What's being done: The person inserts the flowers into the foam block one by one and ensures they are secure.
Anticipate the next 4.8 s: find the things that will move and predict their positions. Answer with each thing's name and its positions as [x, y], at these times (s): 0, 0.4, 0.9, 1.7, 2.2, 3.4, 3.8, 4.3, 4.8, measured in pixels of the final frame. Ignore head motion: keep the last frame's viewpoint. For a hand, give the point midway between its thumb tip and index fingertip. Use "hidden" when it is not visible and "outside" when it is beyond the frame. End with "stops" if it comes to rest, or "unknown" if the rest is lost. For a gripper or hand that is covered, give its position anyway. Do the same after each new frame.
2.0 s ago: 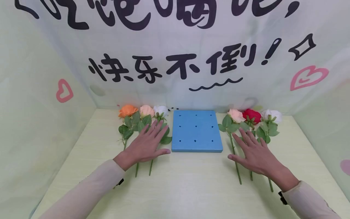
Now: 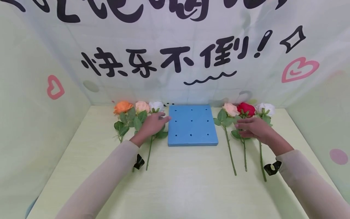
pale pink rose: [225, 124] [225, 124] [225, 124] [225, 124] [225, 124] [226, 118] [228, 115] [227, 119] [226, 119]
left hand: [163, 115] [161, 118] [162, 122] [165, 126] stops
right hand: [229, 123] [228, 126] [224, 132] [219, 134] [218, 135] [217, 128] stops

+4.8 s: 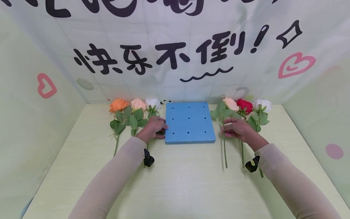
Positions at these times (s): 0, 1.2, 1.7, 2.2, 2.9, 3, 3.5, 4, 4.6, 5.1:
pale pink rose: [223, 116] [231, 88] [225, 81] [216, 74] [200, 72] [198, 72] [189, 74] [186, 76] [186, 77] [189, 78]
right hand: [216, 125] [219, 100] [212, 92] [202, 87] [188, 85] [186, 85] [178, 86] [175, 88] stops

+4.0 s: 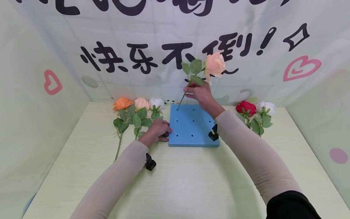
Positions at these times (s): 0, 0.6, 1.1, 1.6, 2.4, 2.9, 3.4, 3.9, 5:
pale pink rose: [191, 76] [191, 77] [194, 78] [196, 79] [199, 82] stops
right hand: [180, 88] [180, 89] [182, 89] [182, 90] [184, 92] [194, 92] [215, 94] [230, 99] [238, 112]

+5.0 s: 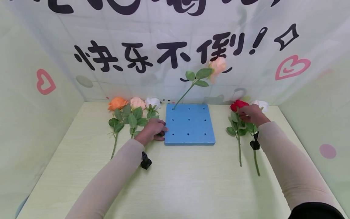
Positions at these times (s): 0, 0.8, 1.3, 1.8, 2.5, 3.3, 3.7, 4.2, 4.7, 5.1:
red rose: [238, 125] [236, 126] [235, 125] [238, 122] [241, 118] [242, 101] [239, 95] [233, 88] [225, 85] [219, 84]
right hand: [233, 111] [229, 117] [229, 116] [232, 111] [234, 103] [241, 84] [243, 76] [240, 71] [233, 71] [227, 72]

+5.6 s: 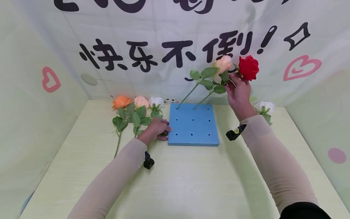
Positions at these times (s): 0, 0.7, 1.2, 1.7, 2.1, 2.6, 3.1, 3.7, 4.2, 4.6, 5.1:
red rose: [219, 85] [213, 85] [209, 85] [206, 85] [208, 85] [207, 86] [212, 88] stops
right hand: [226, 73] [219, 74] [214, 74] [209, 74] [210, 75] [209, 76] [215, 75] [219, 78] [234, 84] [248, 91] [254, 100]

